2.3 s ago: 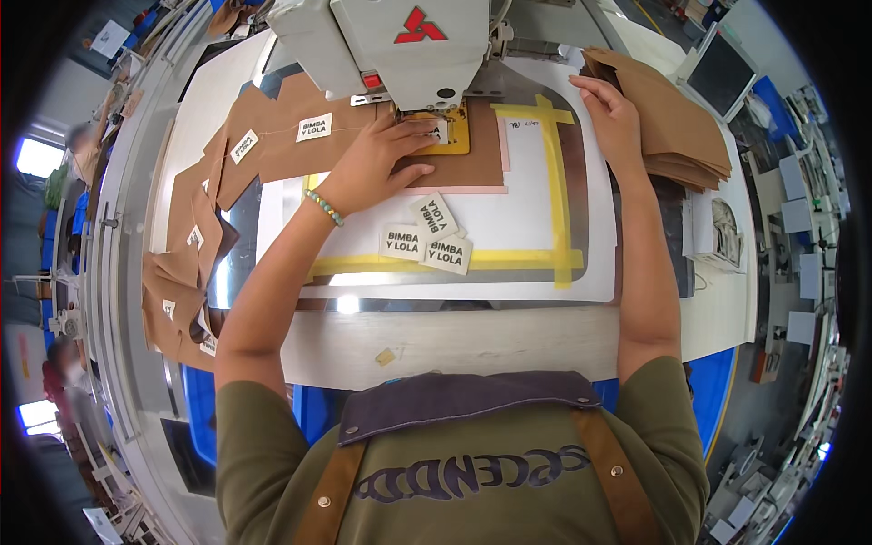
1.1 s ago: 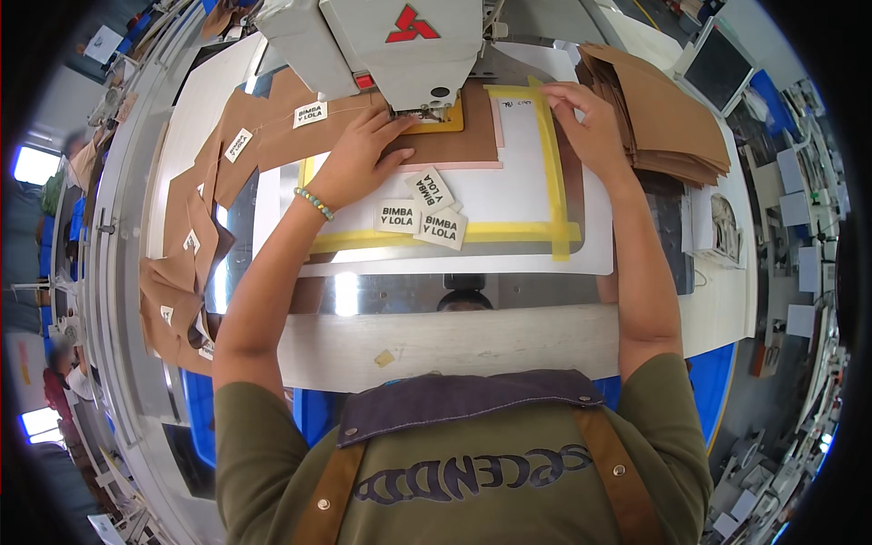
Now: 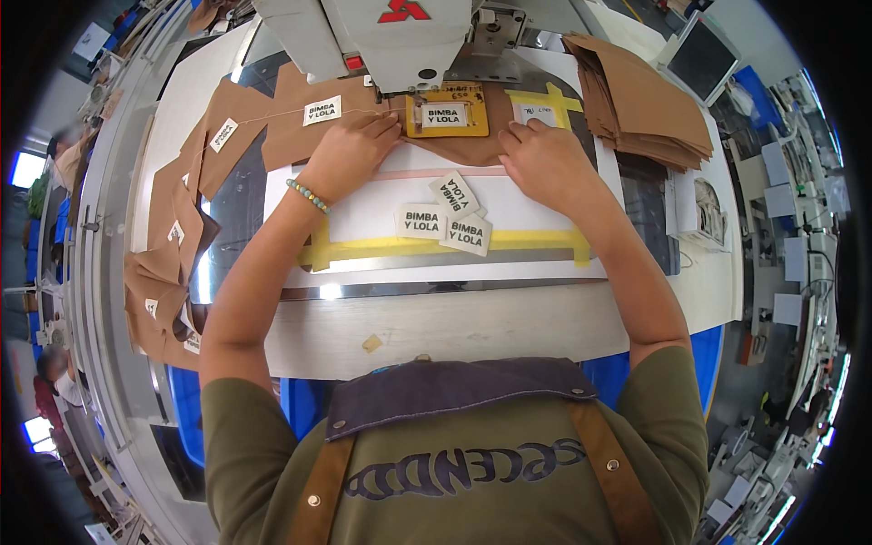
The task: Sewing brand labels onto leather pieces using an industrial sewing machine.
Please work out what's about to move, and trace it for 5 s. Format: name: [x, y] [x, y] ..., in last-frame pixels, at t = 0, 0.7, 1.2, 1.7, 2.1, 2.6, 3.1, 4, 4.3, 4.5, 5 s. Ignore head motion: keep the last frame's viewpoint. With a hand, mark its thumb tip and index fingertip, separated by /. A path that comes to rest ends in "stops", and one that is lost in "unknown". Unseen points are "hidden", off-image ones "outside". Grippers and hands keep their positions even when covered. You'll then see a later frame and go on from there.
brown leather piece with label: [447, 131] [438, 141] [429, 140] [437, 147] [416, 136] [440, 175] [326, 133] [312, 129] [296, 135] stops
brown leather piece with label: [320, 116] [334, 114] [322, 129] [326, 128] [319, 119] [335, 145] [234, 135] [210, 169] stops
brown leather piece with label: [228, 134] [231, 135] [228, 137] [227, 135] [231, 135] [231, 140] [202, 169] hidden hidden hidden hidden
brown leather piece: hidden hidden hidden hidden hidden hidden hidden [644, 90] [643, 89] [595, 98] [496, 136]
left hand: [387, 146]/[395, 128] [359, 151]/[354, 120] [352, 149]/[362, 121] [356, 161]/[367, 120] [318, 162]/[335, 131] [365, 177]/[390, 148] [228, 183]/[237, 161] [301, 153]/[295, 114] [339, 161]/[349, 128] [447, 188]/[471, 155] [420, 168]/[426, 159]
right hand: [504, 162]/[512, 148] [518, 166]/[514, 135] [491, 158]/[478, 148] [493, 158]/[483, 152] [468, 168]/[461, 160] [499, 198]/[497, 187] [468, 181]/[464, 173] [639, 135]/[637, 112] [635, 108]/[631, 94] [561, 132]/[554, 123] [535, 175]/[526, 156]

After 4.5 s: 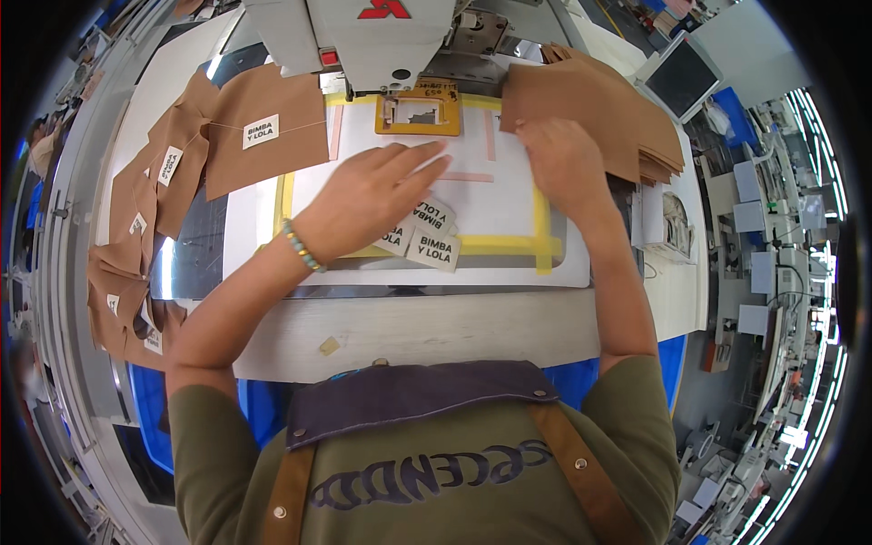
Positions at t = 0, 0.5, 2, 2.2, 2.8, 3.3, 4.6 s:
brown leather piece: [570, 109] [466, 142] [407, 135] stops
white BIMBA Y LOLA label: [432, 215] [432, 215] [432, 215] [432, 215] [432, 215] [432, 215] [409, 174]
left hand: [412, 192]/[439, 160] [386, 170]/[393, 161] [340, 198]/[347, 159] [345, 201]/[349, 159] [343, 203]/[353, 161] [334, 199]/[346, 165] [419, 196]/[430, 185]
right hand: [532, 141]/[525, 132] [502, 183]/[494, 163] [484, 204]/[477, 159] [482, 207]/[474, 162] [487, 205]/[479, 161] [485, 212]/[477, 170] [417, 215]/[413, 194]

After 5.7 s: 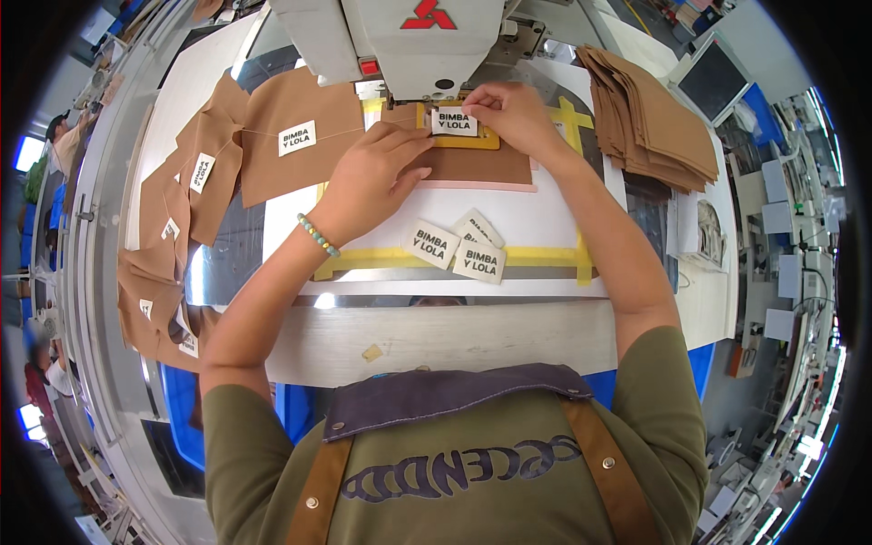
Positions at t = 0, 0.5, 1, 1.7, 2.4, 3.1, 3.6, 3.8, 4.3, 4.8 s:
brown leather piece: [456, 147] [456, 149] [455, 147] [449, 146] [454, 128] [434, 140] [428, 141] [426, 141] [431, 133] [436, 117]
white BIMBA Y LOLA label: [454, 121] [456, 126] [451, 124] [448, 123] [451, 108] [428, 119] [424, 123] [422, 123] [421, 114] [421, 105]
left hand: [419, 173]/[427, 140] [426, 165]/[435, 131] [404, 163]/[412, 130] [396, 159]/[406, 130] [399, 157]/[406, 128] [415, 159]/[423, 125] [415, 159]/[426, 132] [414, 158]/[425, 132] [410, 154]/[422, 123] [357, 153]/[362, 109]
right hand: [466, 110]/[466, 106] [490, 134]/[482, 130] [481, 143]/[449, 133] [478, 142]/[448, 132] [481, 139]/[467, 116] [574, 102]/[573, 83] [573, 102]/[570, 86] [572, 103]/[567, 88] [567, 107]/[559, 97] [491, 156]/[479, 134]

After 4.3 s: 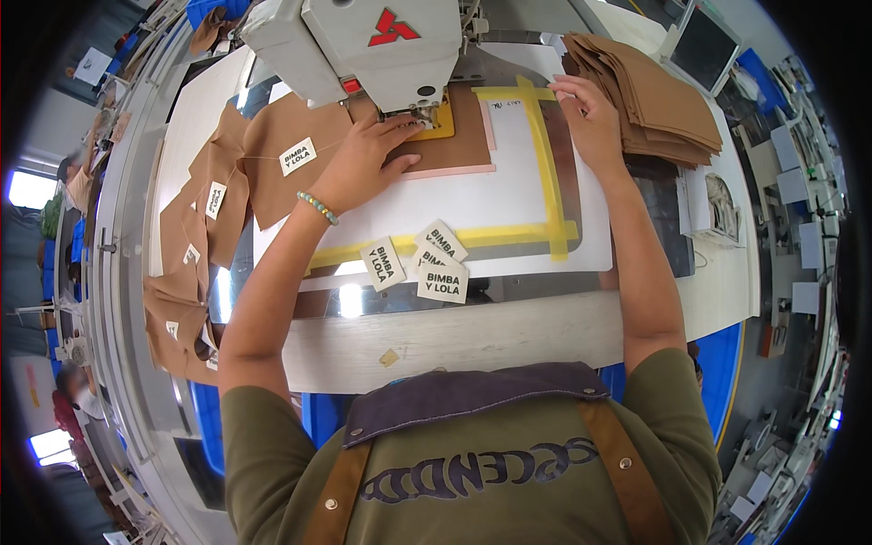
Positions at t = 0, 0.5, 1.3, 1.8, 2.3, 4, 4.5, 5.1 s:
brown leather piece with label: [297, 155] [297, 155] [326, 138] [300, 144] [323, 150] [324, 153] [274, 144] [252, 202]
brown leather piece: [426, 138] [425, 124] [445, 139] [409, 158] [438, 163] [451, 163] [381, 178] [336, 203]
white BIMBA Y LOLA label: [417, 120] [415, 111] [444, 128] [395, 146] hidden [446, 165] [379, 188] [331, 199]
left hand: [410, 161]/[418, 129] [359, 165]/[359, 122] [381, 173]/[390, 160] [344, 203]/[344, 185] [380, 183]/[388, 173] [357, 202]/[368, 175] [277, 205]/[281, 191] [424, 395]/[448, 352]
right hand: [559, 95]/[550, 86] [490, 154]/[476, 133] [502, 178]/[514, 175] [531, 186]/[534, 183] [456, 184]/[465, 153] [524, 214]/[517, 212] [516, 216]/[499, 200] [572, 384]/[569, 375]

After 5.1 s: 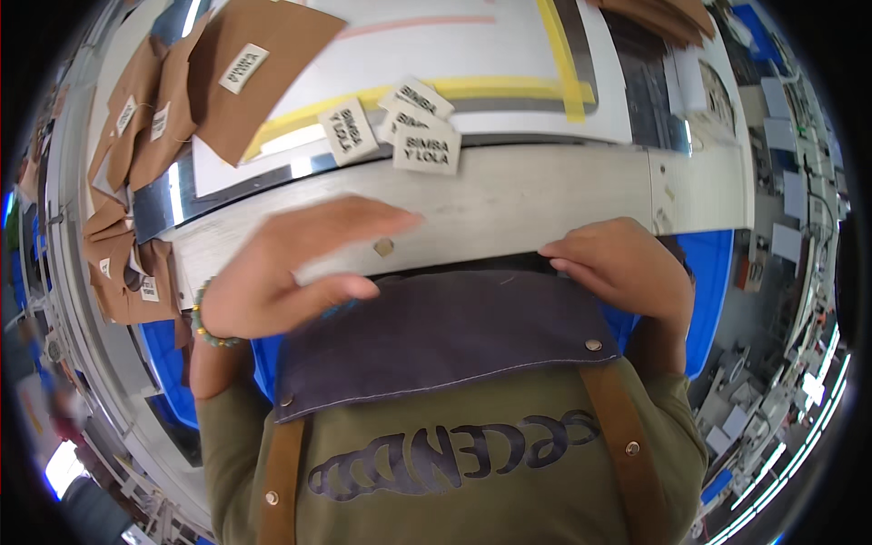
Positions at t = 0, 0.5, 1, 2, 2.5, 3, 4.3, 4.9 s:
brown leather piece: [249, 71] [249, 71] [249, 71] [249, 71] [251, 63] [255, 37] [246, 27] [246, 27]
white BIMBA Y LOLA label: [243, 68] [243, 68] [243, 68] [243, 68] [241, 71] [241, 52] [234, 33] [234, 33]
left hand: [357, 275]/[389, 213] [486, 314]/[478, 272] [490, 317]/[475, 279] [437, 331]/[476, 306] [283, 127]/[292, 85] [253, 88]/[257, 66] [444, 49]/outside [470, 39]/outside
right hand: [559, 265]/[554, 255] [518, 297]/[517, 279] [483, 268]/[499, 234] [586, 417]/[549, 410] [659, 411]/[603, 386] [509, 31]/[509, 17] outside outside

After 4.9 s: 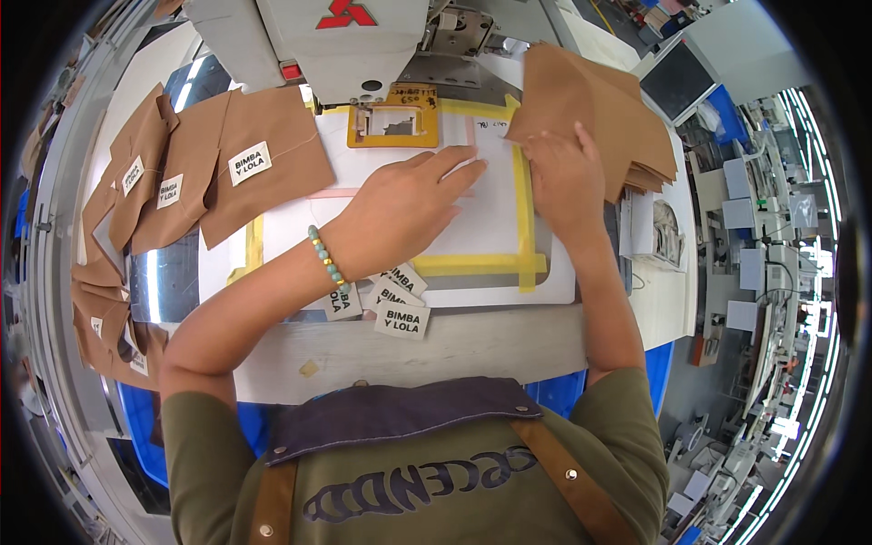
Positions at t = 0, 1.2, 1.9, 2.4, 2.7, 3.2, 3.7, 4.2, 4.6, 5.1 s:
brown leather piece with label: [181, 177] [181, 177] [164, 149] [170, 171] stops
brown leather piece: [262, 159] [258, 146] [240, 138] [238, 145] stops
brown leather piece: [575, 116] [387, 147] [383, 149] [384, 144] [385, 146] [382, 148] [383, 158] stops
white BIMBA Y LOLA label: [249, 162] hidden [228, 143] stops
white BIMBA Y LOLA label: [402, 322] [402, 322] [402, 322] [402, 322] [402, 322] [402, 322] [402, 322] [402, 321] [397, 271] [398, 259]
left hand: [450, 212]/[481, 165] [297, 182]/[292, 134] [220, 154]/[208, 118] [326, 232]/[334, 175] [326, 232]/[334, 176] [322, 228]/[324, 173] [320, 221]/[324, 171] [389, 317]/[381, 223] [404, 280]/[389, 192] [372, 259]/[377, 202]
right hand: [537, 156]/[527, 136] [447, 200]/[453, 143] [451, 202]/[452, 146] [467, 226]/[463, 167] [467, 228]/[461, 170] [466, 230]/[457, 175] [468, 229]/[456, 178] [408, 283]/[397, 255] [417, 241]/[411, 219] [415, 252]/[424, 243]

